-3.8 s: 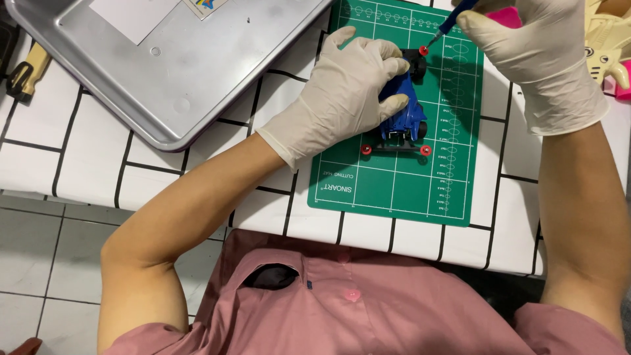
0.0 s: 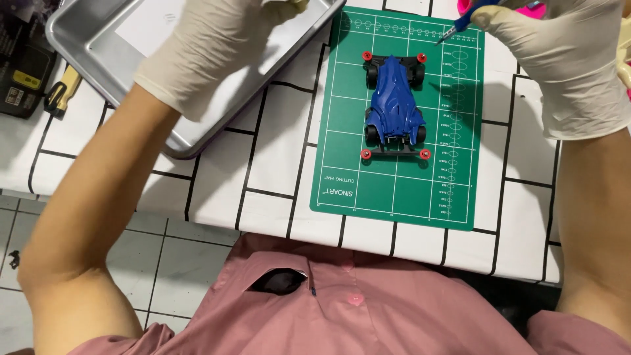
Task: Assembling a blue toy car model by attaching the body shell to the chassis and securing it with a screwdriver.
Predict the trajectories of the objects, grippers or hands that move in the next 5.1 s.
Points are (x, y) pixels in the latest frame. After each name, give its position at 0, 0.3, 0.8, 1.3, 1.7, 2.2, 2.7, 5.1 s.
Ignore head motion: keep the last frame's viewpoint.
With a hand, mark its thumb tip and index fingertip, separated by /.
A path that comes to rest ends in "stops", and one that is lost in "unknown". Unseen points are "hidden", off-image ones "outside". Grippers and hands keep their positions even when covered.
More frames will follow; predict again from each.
blue-handled screwdriver: (469, 17) outside (435, 32) (427, 40) (424, 45) (423, 46) (422, 49) (380, 14)
right hand: (469, 4)/(500, 4) outside (427, 41)/outside (417, 44)/(433, 10) (417, 49)/(428, 20) (413, 54)/(428, 15) (405, 56)/(419, 24) (376, 15)/(385, 2)

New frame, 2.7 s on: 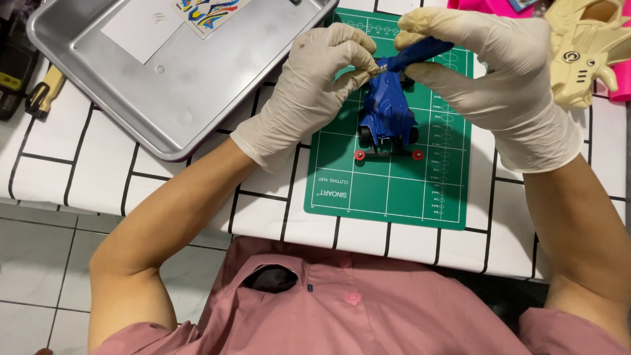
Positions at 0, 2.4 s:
blue-handled screwdriver: (414, 54) (371, 19)
left hand: (373, 72)/(369, 64) (370, 82)/(353, 25)
right hand: (397, 61)/(411, 30) (368, 19)/(376, 7)

